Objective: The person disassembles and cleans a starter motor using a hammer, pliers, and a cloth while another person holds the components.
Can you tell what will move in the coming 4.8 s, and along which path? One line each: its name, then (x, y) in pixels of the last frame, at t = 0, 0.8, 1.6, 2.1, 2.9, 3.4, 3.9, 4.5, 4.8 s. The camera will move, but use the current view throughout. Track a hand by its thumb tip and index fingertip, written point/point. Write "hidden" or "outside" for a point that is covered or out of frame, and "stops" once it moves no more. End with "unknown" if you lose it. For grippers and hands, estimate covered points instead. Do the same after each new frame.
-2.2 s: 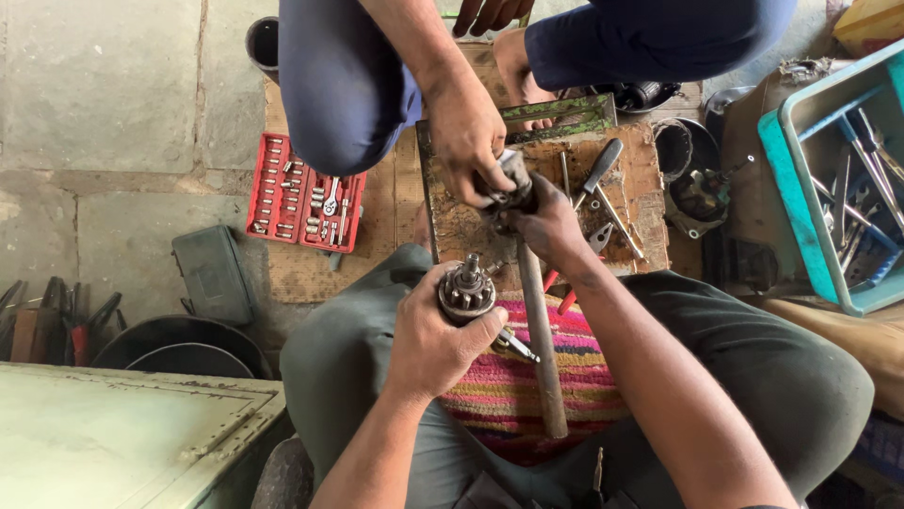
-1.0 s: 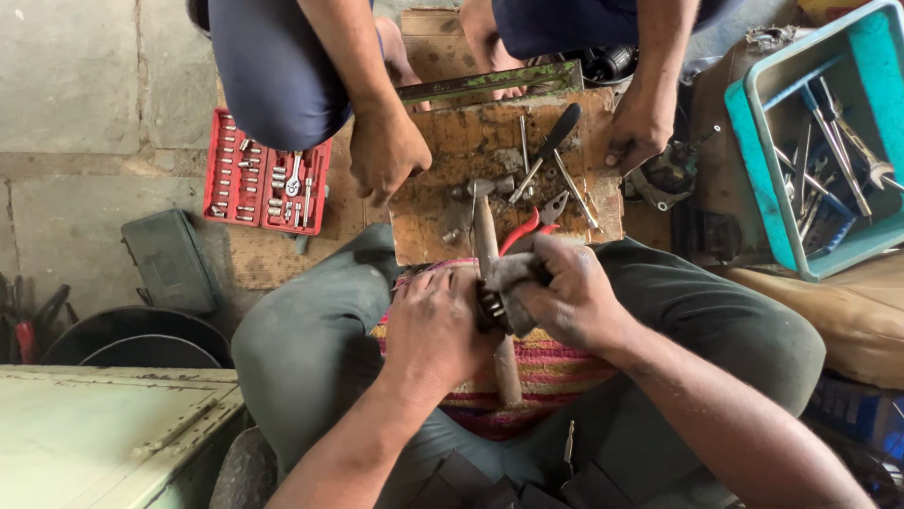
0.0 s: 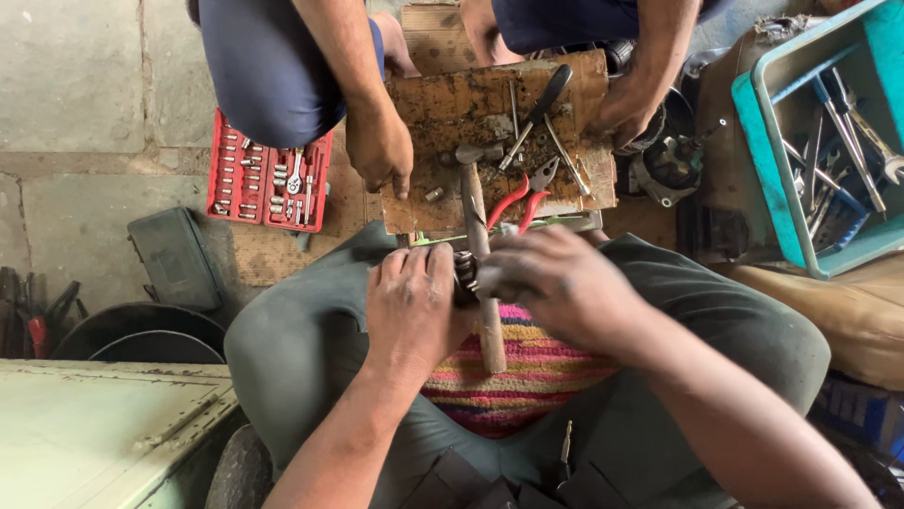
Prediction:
starter motor pinion gear and shaft assembly: (462, 277) (456, 272) (482, 300) (482, 277) (471, 288) (483, 274) (459, 254) (468, 290) (480, 284)
dirty gray cloth rag: (503, 280) (580, 229) (523, 305) (532, 298) (497, 273) (522, 292) (608, 209) (482, 267) (514, 292)
left hand: (480, 299)/(446, 260) (476, 285)/(436, 265) (496, 322)/(479, 272) (467, 266)/(465, 241) (486, 315)/(462, 273) (481, 273)/(470, 244) (485, 265)/(439, 236) (481, 321)/(469, 290) (487, 308)/(463, 277)
right hand: (513, 286)/(499, 262) (600, 204)/(602, 165) (508, 300)/(512, 277) (515, 251)/(511, 241) (519, 308)/(493, 286) (515, 255)/(518, 236) (595, 205)/(621, 155) (516, 299)/(477, 264) (511, 282)/(502, 244)

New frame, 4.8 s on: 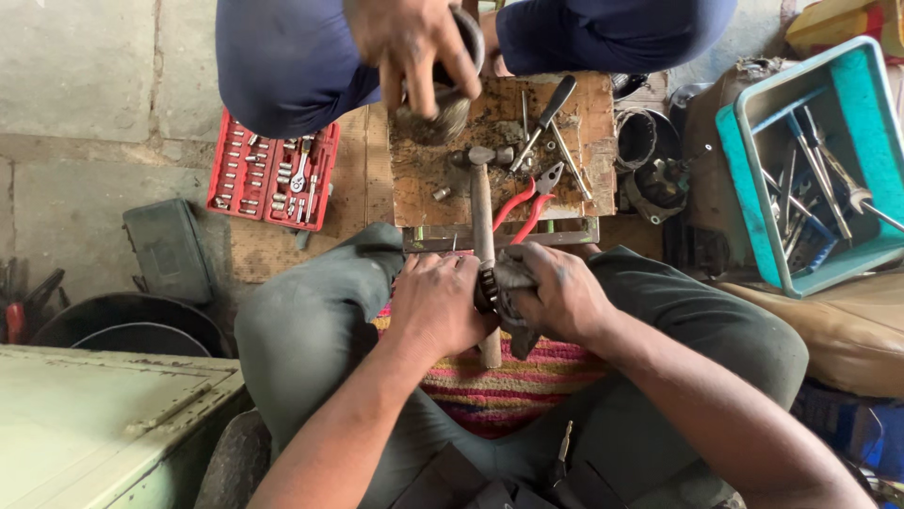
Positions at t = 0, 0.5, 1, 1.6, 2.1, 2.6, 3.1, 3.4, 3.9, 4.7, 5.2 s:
starter motor pinion gear and shaft assembly: (484, 290) (477, 267) (473, 271) (495, 265) (472, 244) (474, 255) (479, 283) (485, 297) (496, 292) (488, 274) (494, 278)
dirty gray cloth rag: (517, 300) (596, 270) (501, 265) (541, 299) (586, 254) (547, 251) (528, 284) (537, 294) (590, 247) (537, 299) (535, 302)
left hand: (490, 314)/(468, 282) (492, 285)/(455, 255) (480, 294)/(457, 257) (474, 270)/(478, 244) (487, 265)/(460, 225) (497, 278)/(483, 250) (493, 315)/(490, 286) (488, 338)/(504, 306) (504, 331)/(505, 282) (480, 283)/(480, 239) (474, 269)/(481, 244)
right hand: (515, 290)/(508, 252) (575, 247)/(582, 211) (509, 282)/(494, 252) (518, 257)/(513, 240) (563, 234)/(559, 211) (543, 221)/(525, 205) (502, 266)/(494, 245) (525, 282)/(505, 262) (571, 214)/(576, 187) (530, 288)/(520, 272) (512, 269)/(523, 255)

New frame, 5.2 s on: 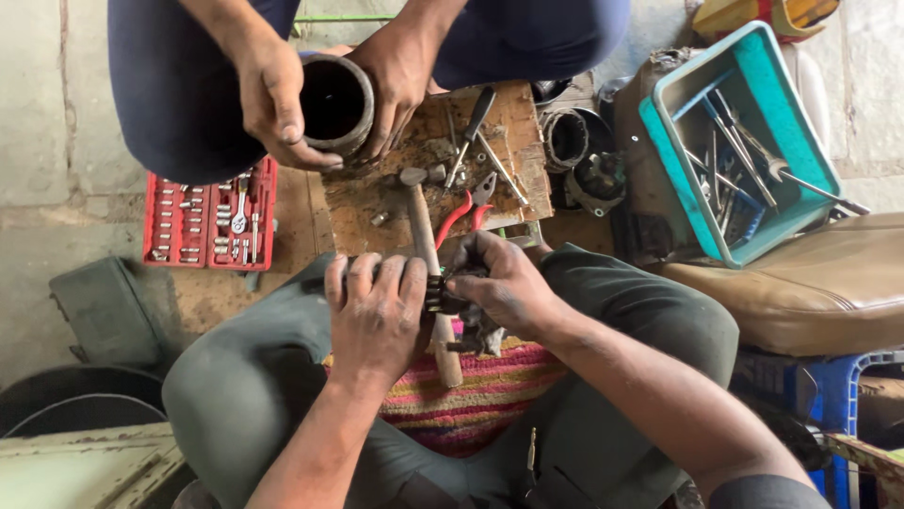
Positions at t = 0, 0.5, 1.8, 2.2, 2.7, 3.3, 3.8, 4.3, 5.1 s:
starter motor pinion gear and shaft assembly: (432, 293) (428, 289) (420, 288) (412, 291) (411, 290) (414, 283) (431, 299) (440, 339) (431, 300)
dirty gray cloth rag: (477, 311) (493, 280) (486, 287) (500, 258) (517, 291) (491, 268) (458, 305) (476, 355) (466, 311)
left hand: (412, 286)/(416, 261) (437, 292)/(411, 262) (440, 314)/(430, 282) (437, 309)/(429, 290) (432, 317)/(431, 288) (444, 302)/(434, 277) (455, 320)/(426, 283) (448, 382)/(469, 341) (449, 324)/(429, 275)
right hand: (452, 282)/(461, 267) (488, 242)/(492, 222) (497, 229)/(503, 211) (522, 201)/(515, 182) (507, 271)/(490, 254) (513, 206)/(493, 205) (453, 289)/(433, 271) (477, 323)/(450, 315) (456, 288)/(456, 271)

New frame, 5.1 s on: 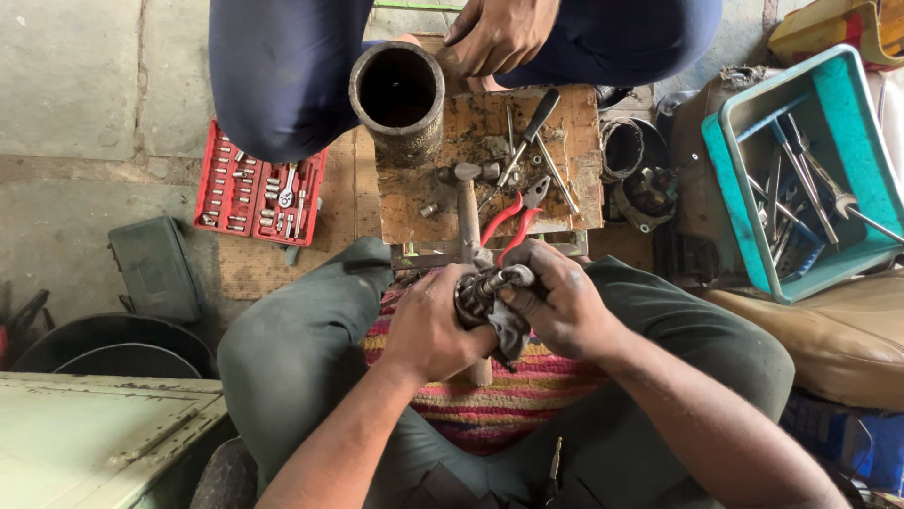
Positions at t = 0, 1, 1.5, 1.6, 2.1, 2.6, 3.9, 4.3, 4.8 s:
starter motor pinion gear and shaft assembly: (476, 298) (475, 271) (452, 263) (459, 266) (473, 278) (467, 283) (479, 304) (388, 236) (291, 244)
dirty gray cloth rag: (511, 314) (503, 307) (601, 295) (577, 296) hidden hidden hidden hidden hidden
left hand: (492, 325)/(477, 273) (456, 265)/(455, 246) (477, 273)/(438, 240) (480, 277)/(445, 242) (483, 274)/(464, 240) (485, 310)/(472, 262) (501, 338)/(491, 272) (424, 242)/(388, 216) (300, 229)/(274, 219)
right hand: (504, 290)/(506, 272) (487, 238)/(498, 230) (555, 263)/(573, 226) (546, 268)/(559, 232) (503, 300)/(509, 271) (494, 301)/(494, 261) (498, 322)/(498, 288) (551, 257)/(556, 228) (455, 283)/(447, 258)

